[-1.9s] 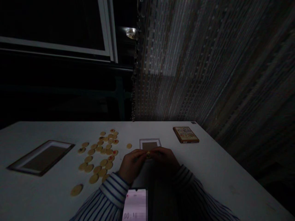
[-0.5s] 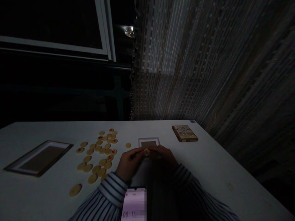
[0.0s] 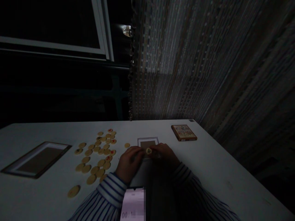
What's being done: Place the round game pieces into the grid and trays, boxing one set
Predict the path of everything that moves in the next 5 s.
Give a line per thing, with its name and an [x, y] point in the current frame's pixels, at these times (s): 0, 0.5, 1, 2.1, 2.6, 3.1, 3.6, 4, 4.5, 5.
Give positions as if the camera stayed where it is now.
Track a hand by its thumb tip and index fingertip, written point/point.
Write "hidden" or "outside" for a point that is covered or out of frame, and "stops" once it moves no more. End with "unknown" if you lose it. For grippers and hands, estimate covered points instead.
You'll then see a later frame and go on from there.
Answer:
round wooden game piece: [149, 151] [156, 147] [158, 150] hidden hidden hidden hidden hidden hidden hidden
left hand: [143, 153]/[145, 149] [142, 160]/[144, 159] [140, 163]/[143, 163] [139, 164]/[142, 157] stops
right hand: [150, 155]/[148, 150] [157, 150]/[156, 146] [159, 153]/[158, 149] [157, 158]/[157, 155] [158, 157]/[156, 155] [159, 158]/[157, 158] stops

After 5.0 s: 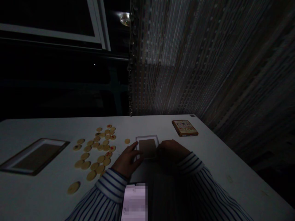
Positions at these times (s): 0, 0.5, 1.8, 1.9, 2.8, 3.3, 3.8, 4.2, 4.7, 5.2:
left hand: [140, 159]/[143, 153] [140, 159]/[143, 153] [141, 159]/[143, 153] [141, 159]/[143, 153] [141, 159]/[143, 153] [138, 151]/[139, 145] [126, 141]/[127, 140] [102, 144]/[103, 142] [93, 161]/[95, 156] [101, 176]/[103, 164]
right hand: [160, 154]/[158, 153] [161, 155]/[158, 155] [161, 154]/[158, 153] [161, 154]/[158, 153] [161, 154]/[159, 154] [161, 140]/[160, 141] [163, 140]/[161, 139] [165, 137]/[163, 136] [150, 137]/[147, 134] [113, 152]/[112, 150]

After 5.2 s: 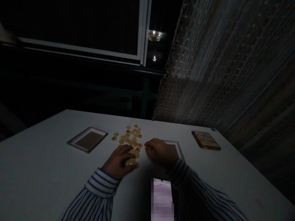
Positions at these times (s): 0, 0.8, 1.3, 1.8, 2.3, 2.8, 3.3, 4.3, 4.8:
round wooden game piece: [136, 165] [136, 165] [135, 165] [136, 159] [136, 153] [137, 150] [138, 151] [141, 152] [142, 154]
left hand: [134, 165]/[136, 157] [136, 171]/[138, 161] [136, 169]/[138, 161] [138, 163]/[140, 155] [137, 158]/[138, 149] [137, 153]/[136, 149] [138, 153]/[138, 149] [140, 154]/[139, 153] [141, 156]/[141, 154]
right hand: [148, 148]/[145, 146] [149, 152]/[147, 152] [149, 153]/[146, 153] [149, 153]/[147, 154] [149, 154]/[147, 154] [149, 154]/[147, 154] [149, 154]/[146, 154] [145, 157]/[141, 153] [144, 156]/[143, 156]

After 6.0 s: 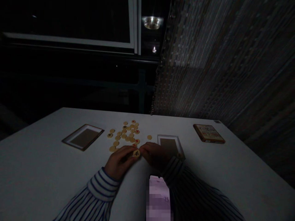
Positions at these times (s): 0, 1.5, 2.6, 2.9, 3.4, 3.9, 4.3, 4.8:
round wooden game piece: [136, 153] [158, 138] [165, 142] [166, 142] [164, 141] [165, 142] [170, 141] [174, 148]
left hand: [136, 158]/[138, 150] [158, 141]/[158, 135] [166, 146]/[167, 139] [164, 142]/[164, 139] [163, 141]/[162, 139] [163, 141]/[162, 139] [160, 144]/[161, 141] [161, 148]/[161, 143]
right hand: [141, 151]/[140, 153] [168, 136]/[165, 137] [169, 140]/[167, 140] [168, 140]/[166, 140] [166, 143]/[163, 139] [165, 145]/[163, 140] [171, 143]/[169, 141] [176, 151]/[175, 150]

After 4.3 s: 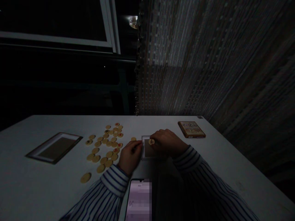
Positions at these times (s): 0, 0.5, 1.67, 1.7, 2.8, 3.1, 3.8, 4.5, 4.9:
round wooden game piece: [152, 142] [157, 148] hidden hidden hidden hidden hidden hidden hidden
right hand: [152, 144]/[151, 141] [158, 151]/[158, 150] [159, 153]/[158, 153] [158, 153]/[158, 153] [159, 154]/[158, 154] stops

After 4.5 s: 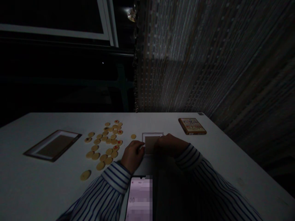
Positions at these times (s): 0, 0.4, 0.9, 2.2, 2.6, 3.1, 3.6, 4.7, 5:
right hand: [159, 152]/[159, 152] [159, 151]/[159, 152] [159, 151]/[158, 152] [160, 150]/[161, 150] [160, 151]/[162, 150] [160, 151]/[163, 151] [159, 151]/[163, 149] [160, 151]/[164, 151] [160, 151]/[165, 151]

